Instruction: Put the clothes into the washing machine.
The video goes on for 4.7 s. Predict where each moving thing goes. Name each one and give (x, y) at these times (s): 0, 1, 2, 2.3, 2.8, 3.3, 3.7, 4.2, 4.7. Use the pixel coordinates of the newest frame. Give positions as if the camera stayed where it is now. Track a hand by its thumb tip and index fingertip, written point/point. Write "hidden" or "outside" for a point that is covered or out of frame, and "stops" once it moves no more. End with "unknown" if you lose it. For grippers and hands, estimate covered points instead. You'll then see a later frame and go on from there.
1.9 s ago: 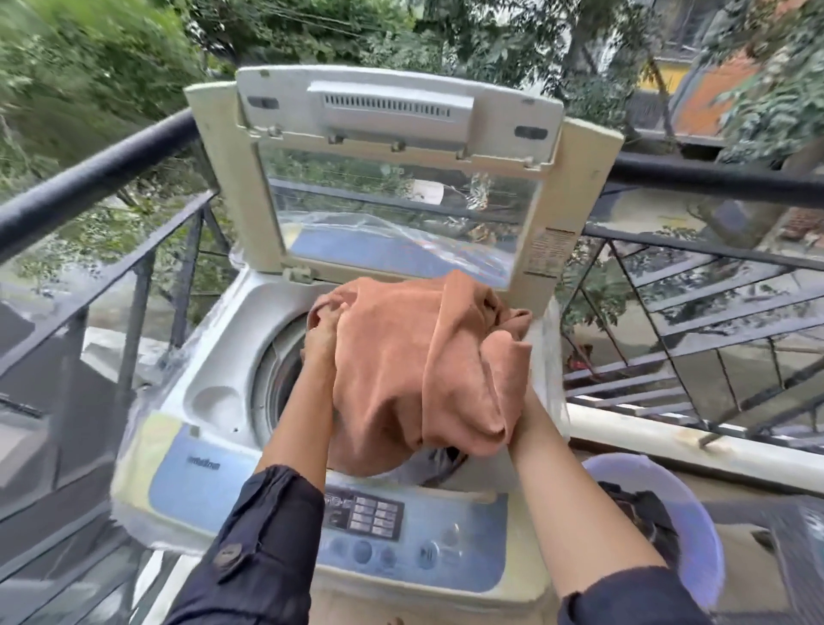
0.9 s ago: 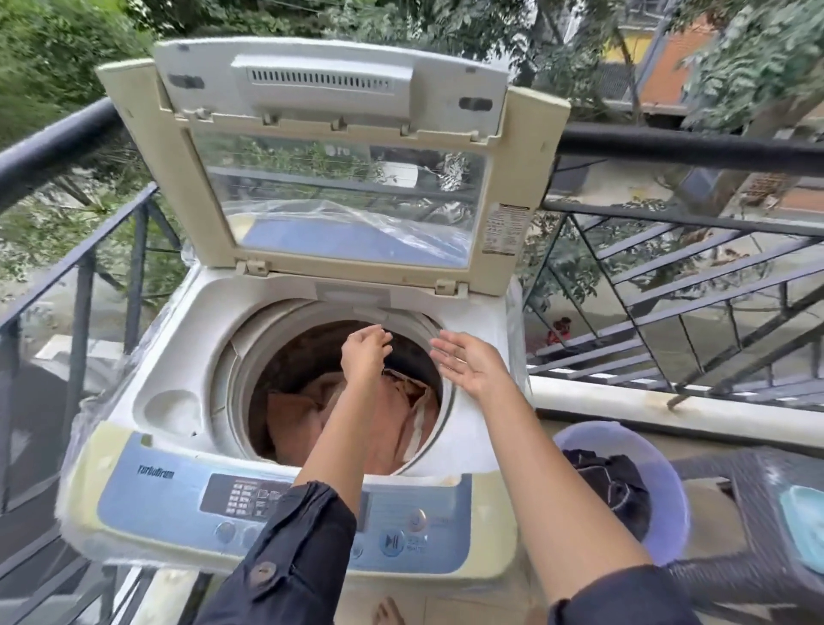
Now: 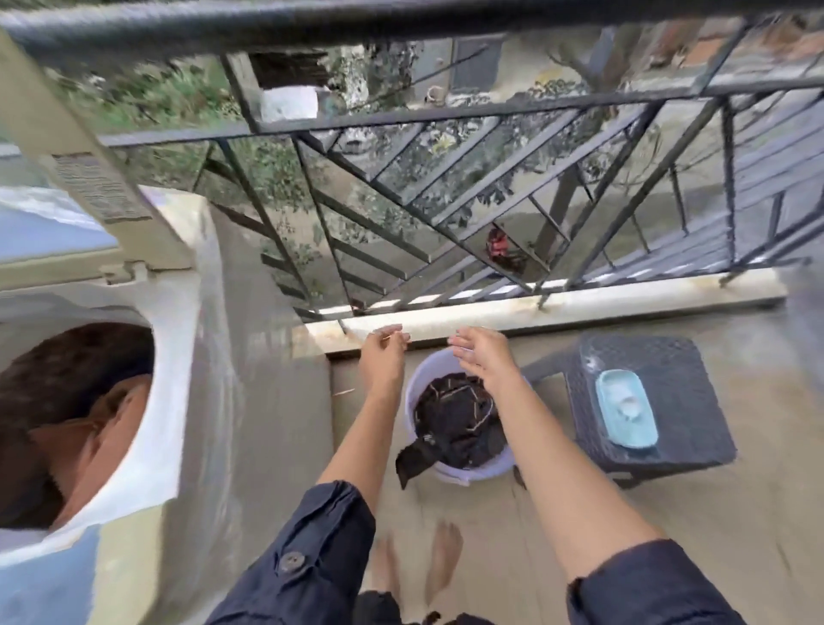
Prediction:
dark garment with white stripes: (457, 412) (461, 408) (476, 390) (489, 368) (440, 312) (223, 311) (102, 341) (115, 434) (115, 434)
left hand: (397, 338)/(402, 331) (450, 393)/(437, 386) (461, 353)/(476, 362) (474, 322)/(489, 337) (398, 262)/(432, 284) (79, 290)/(142, 313) outside outside (15, 348)/(22, 352)
right hand: (460, 332)/(450, 334) (459, 396)/(487, 402) (493, 354)/(487, 368) (515, 324)/(500, 338) (447, 268)/(432, 284) (194, 263)/(170, 289) (32, 307)/outside (43, 363)/(60, 357) (103, 340)/(74, 348)

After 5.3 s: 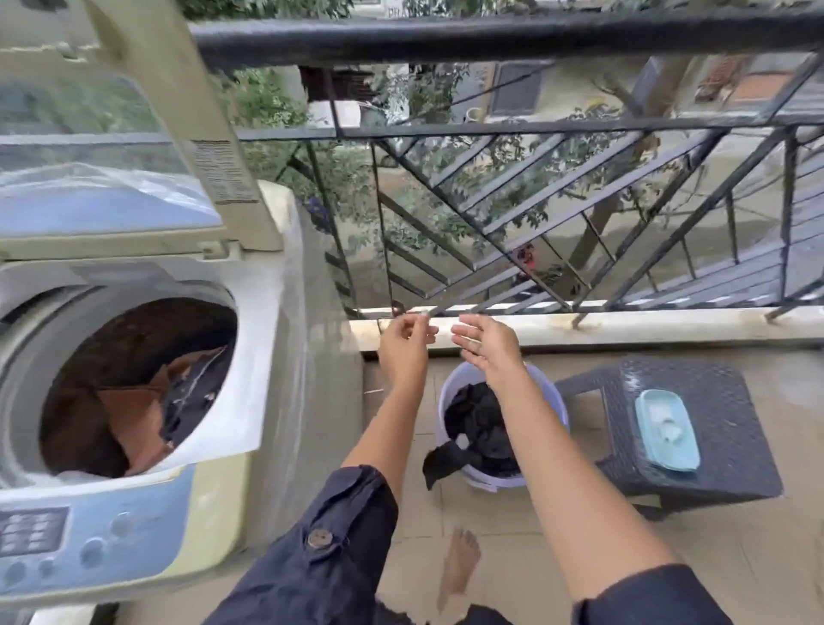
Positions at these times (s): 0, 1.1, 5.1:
large dark grey garment: (479, 428) (495, 422) (136, 316)
left hand: (426, 314)/(429, 324) (497, 403)/(497, 407) outside/(20, 349)
right hand: (471, 320)/(455, 319) (494, 412)/(535, 414) (170, 314)/(143, 325)

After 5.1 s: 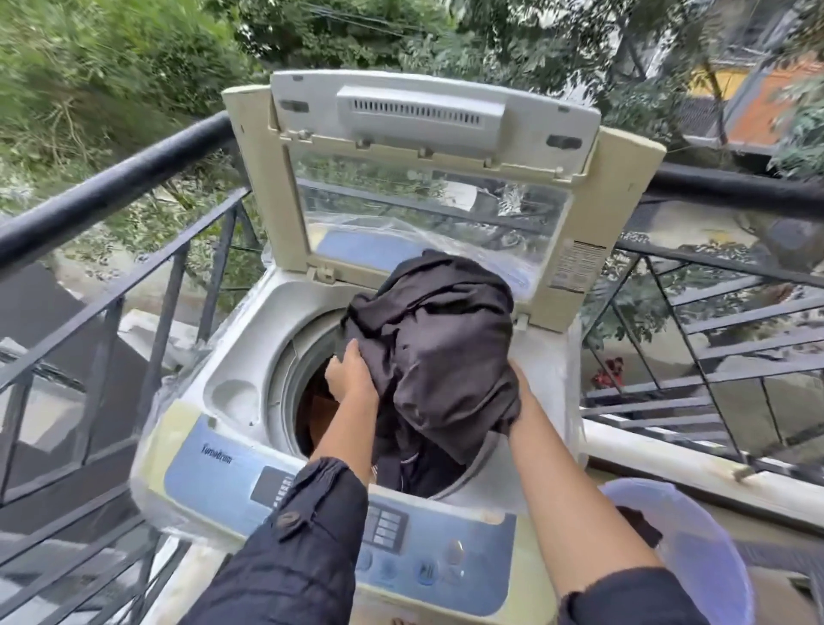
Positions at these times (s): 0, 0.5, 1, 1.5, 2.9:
large dark grey garment: (435, 354) (406, 422) (406, 422) (406, 422) hidden
black garment with white tag: (640, 526) (640, 526) (640, 526) (640, 526) (626, 546)
left hand: (356, 338)/(345, 354) (370, 362)/(371, 366) (479, 340)/(488, 333) (687, 430)/(707, 425) (611, 519)/(609, 532)
right hand: (489, 366)/(481, 371) (460, 382)/(451, 374) (549, 372)/(536, 360) (775, 451)/(750, 440) (625, 522)/(620, 537)

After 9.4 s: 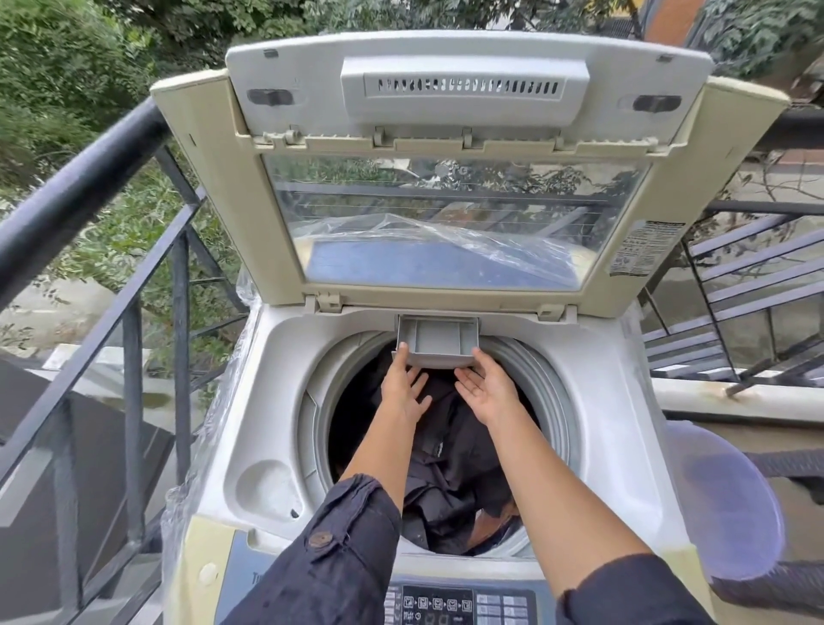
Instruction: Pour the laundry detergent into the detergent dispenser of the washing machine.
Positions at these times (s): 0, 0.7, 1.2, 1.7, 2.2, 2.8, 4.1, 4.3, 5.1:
small mint plastic scoop: hidden hidden outside outside outside outside outside outside (815, 438)
left hand: (412, 343)/(414, 357) (465, 360)/(485, 358) (651, 394)/(652, 382) outside outside outside outside outside outside
right hand: (467, 350)/(464, 360) (524, 365)/(517, 363) (693, 407)/(691, 412) outside outside outside outside outside outside

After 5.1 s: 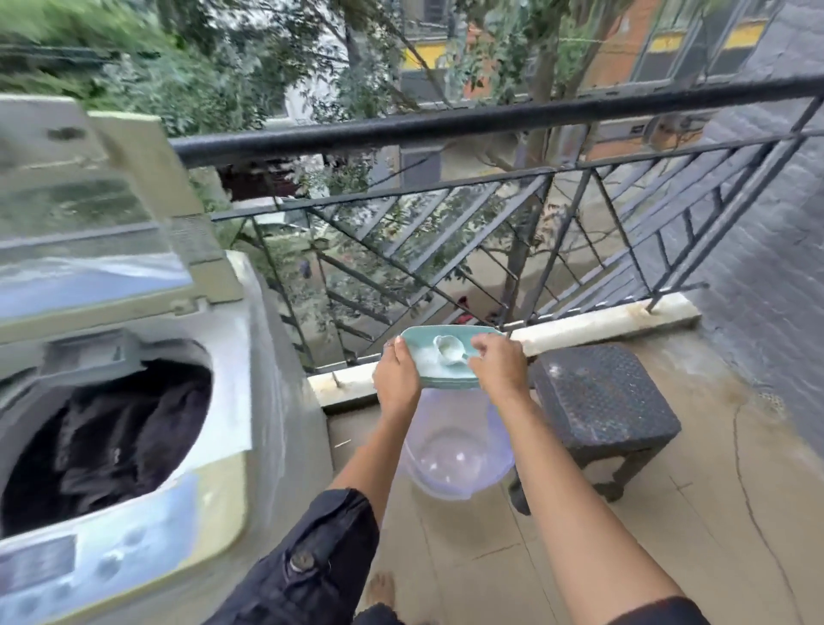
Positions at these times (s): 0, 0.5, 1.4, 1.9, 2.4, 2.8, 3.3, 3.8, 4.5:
light blue detergent tub: (448, 357) (283, 353) (94, 394) (122, 406) (139, 411) (145, 403) (150, 407) (148, 406) (143, 403)
small mint plastic scoop: (452, 350) (308, 340) (143, 376) (137, 408) (161, 419) (175, 376) (175, 333) (165, 317) (156, 310)
left hand: (395, 337)/(404, 343) (180, 359)/(209, 354) outside outside/(17, 405) outside/(45, 398) (7, 397)/(51, 392) (15, 398)/(56, 397) (17, 395)/(57, 393) (9, 393)/(53, 394)
right hand: (479, 359)/(472, 346) (292, 354)/(288, 337) (48, 386)/(44, 372) (25, 419)/(29, 408) (46, 433)/(75, 422) (70, 388)/(84, 382) (79, 336)/(85, 327) (66, 322)/(66, 305) (64, 322)/(47, 303)

